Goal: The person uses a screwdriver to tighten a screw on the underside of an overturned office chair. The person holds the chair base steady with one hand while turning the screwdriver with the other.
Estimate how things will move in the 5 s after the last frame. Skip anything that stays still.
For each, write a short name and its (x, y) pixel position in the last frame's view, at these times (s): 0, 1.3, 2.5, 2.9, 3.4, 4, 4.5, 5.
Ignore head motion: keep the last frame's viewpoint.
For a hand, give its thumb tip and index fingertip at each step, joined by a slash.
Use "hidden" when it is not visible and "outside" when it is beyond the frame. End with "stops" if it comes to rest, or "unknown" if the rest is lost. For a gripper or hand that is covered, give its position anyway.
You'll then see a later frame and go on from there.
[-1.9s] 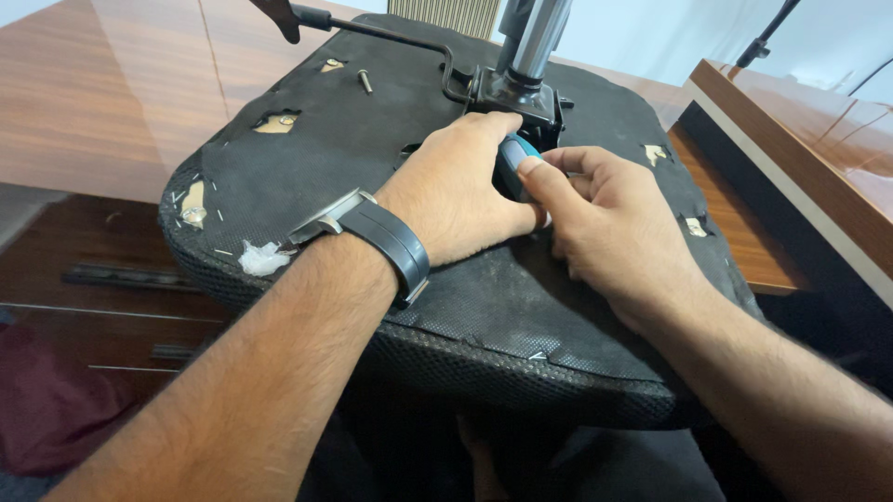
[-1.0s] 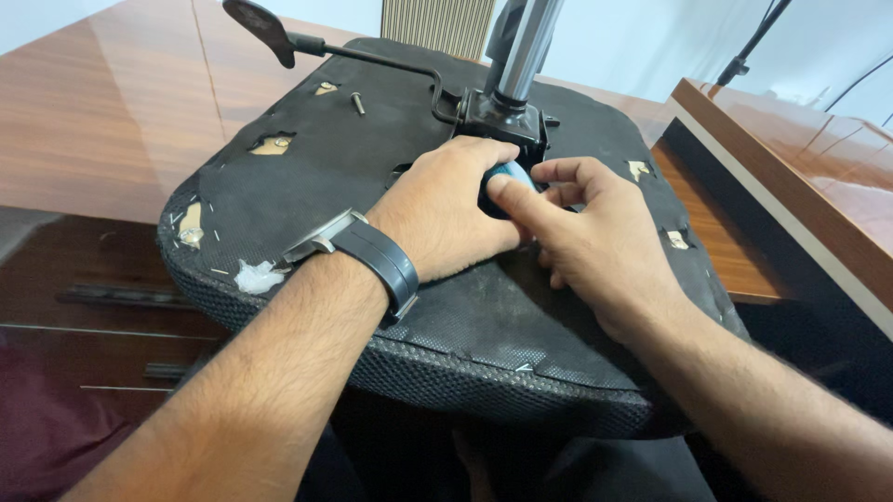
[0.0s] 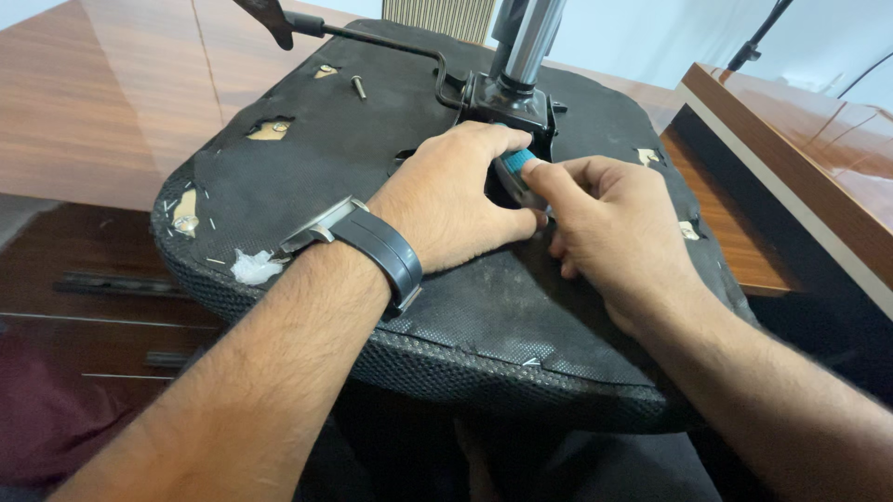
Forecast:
teal and gray screwdriver: (513, 166) (520, 163) (514, 167) (518, 165) (522, 167) (520, 169) (527, 166) (536, 169)
right hand: (530, 171)/(534, 200) (520, 175)/(542, 195) (515, 178)/(529, 198) (516, 180)/(545, 192) (515, 182)/(543, 196) (522, 176)/(539, 202) (526, 180)/(547, 196) (519, 177)/(552, 193)

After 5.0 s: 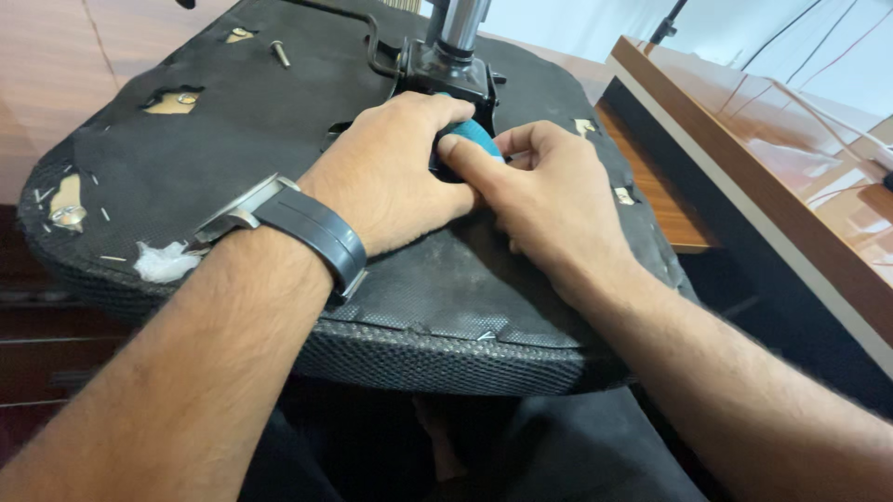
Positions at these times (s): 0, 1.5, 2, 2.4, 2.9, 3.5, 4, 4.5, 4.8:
teal and gray screwdriver: (472, 137) (468, 133) (467, 132) (461, 140) (466, 129) (456, 141) (454, 131) (456, 126) (472, 123)
left hand: (468, 190)/(466, 102) (463, 192)/(461, 105) (462, 192)/(458, 104) (485, 193)/(468, 115) (480, 188)/(473, 110) (477, 190)/(471, 120) (479, 186)/(467, 99) stops
right hand: (453, 146)/(490, 163) (454, 141)/(488, 197) (459, 144)/(486, 195) (478, 119)/(480, 182) (466, 137)/(489, 173) (470, 125)/(494, 200) (476, 127)/(482, 195) (469, 122)/(489, 163) (460, 132)/(498, 163)

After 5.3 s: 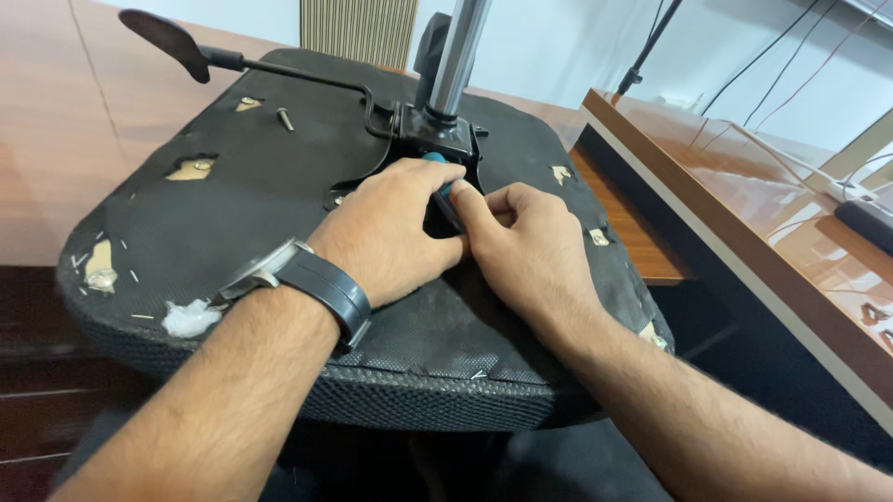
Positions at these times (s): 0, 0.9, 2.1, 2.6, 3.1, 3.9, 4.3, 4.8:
teal and gray screwdriver: (442, 192) (465, 194) (466, 189) (467, 191) (450, 193) (464, 191) stops
right hand: (458, 192)/(479, 224) (454, 208)/(485, 192) (465, 201)/(489, 205) (465, 201)/(489, 202) (465, 191)/(495, 183) (459, 198)/(481, 203) (451, 202)/(488, 198) (452, 199)/(483, 215)

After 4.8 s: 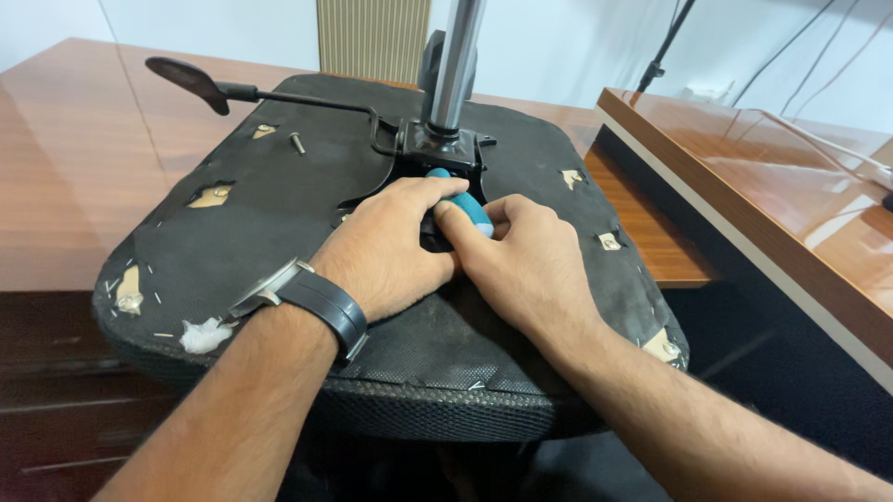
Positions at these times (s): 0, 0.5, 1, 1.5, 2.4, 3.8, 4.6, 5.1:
teal and gray screwdriver: (465, 206) (442, 209) (446, 210) (444, 207) (452, 212) (442, 211) (458, 213) (463, 208)
left hand: (460, 259)/(462, 177) (464, 256)/(453, 180) (464, 254)/(451, 183) (465, 266)/(445, 183) (449, 267)/(446, 176) (477, 265)/(451, 177) (460, 266)/(452, 179) (463, 263)/(450, 183)
right hand: (450, 215)/(486, 228) (448, 207)/(470, 240) (462, 201)/(475, 243) (459, 212)/(473, 236) (442, 234)/(488, 211) (449, 215)/(481, 232) (442, 224)/(483, 219) (451, 221)/(489, 223)

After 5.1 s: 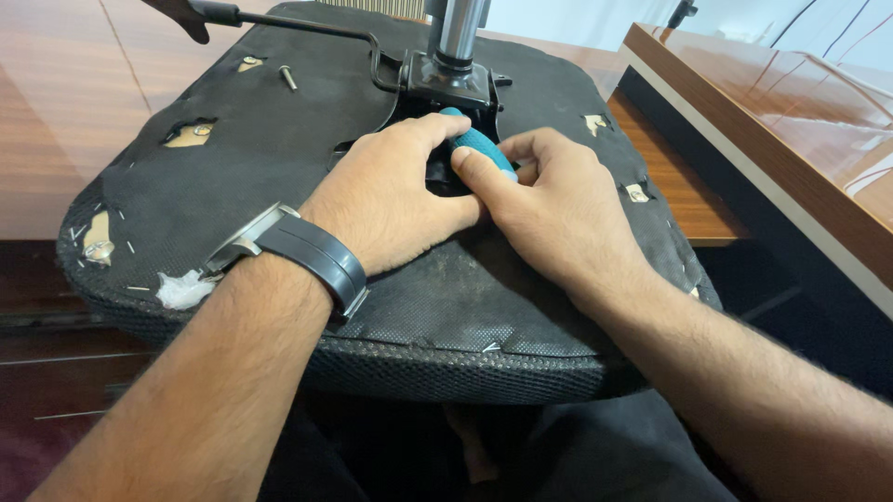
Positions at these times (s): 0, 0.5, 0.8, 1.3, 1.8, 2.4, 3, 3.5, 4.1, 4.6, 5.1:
teal and gray screwdriver: (479, 145) (470, 142) (476, 145) (472, 144) (459, 141) (458, 145) (459, 143) (457, 147) (453, 145) (459, 145) (461, 147)
left hand: (477, 207)/(463, 116) (478, 204)/(466, 128) (473, 204)/(467, 135) (479, 201)/(461, 116) (477, 203)/(455, 110) (476, 201)/(452, 120) (486, 205)/(455, 129) (483, 211)/(454, 119) (479, 208)/(436, 123) (488, 212)/(451, 117) (479, 209)/(456, 127)
right hand: (465, 158)/(507, 165) (473, 152)/(491, 179) (468, 150)/(505, 163) (467, 154)/(500, 167) (467, 157)/(492, 176) (478, 139)/(492, 186) (481, 150)/(496, 186) (475, 154)/(489, 203) (475, 151)/(488, 194) (478, 152)/(491, 206) (465, 165)/(495, 179)

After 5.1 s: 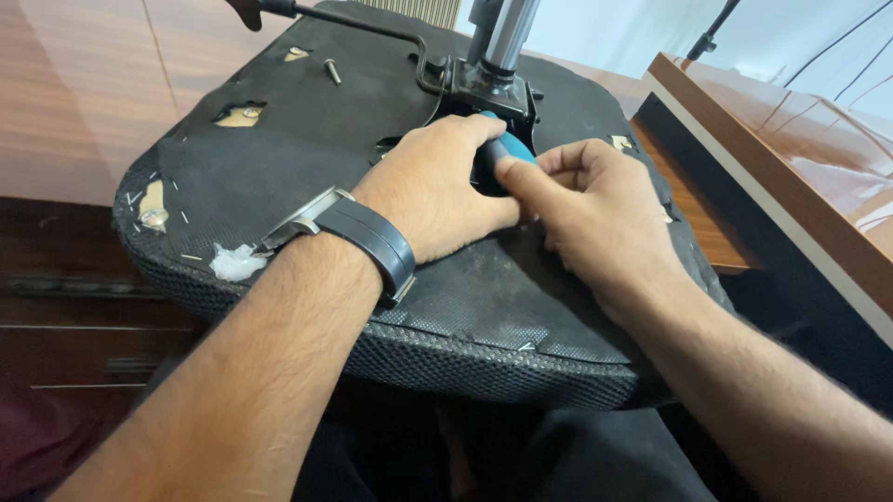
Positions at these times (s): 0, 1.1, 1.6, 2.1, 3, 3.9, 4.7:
right hand: (510, 168)/(533, 185) (503, 160)/(516, 168) (518, 162)/(521, 187) (521, 149)/(521, 205) (505, 165)/(557, 153) (515, 152)/(521, 188) (523, 149)/(532, 201)

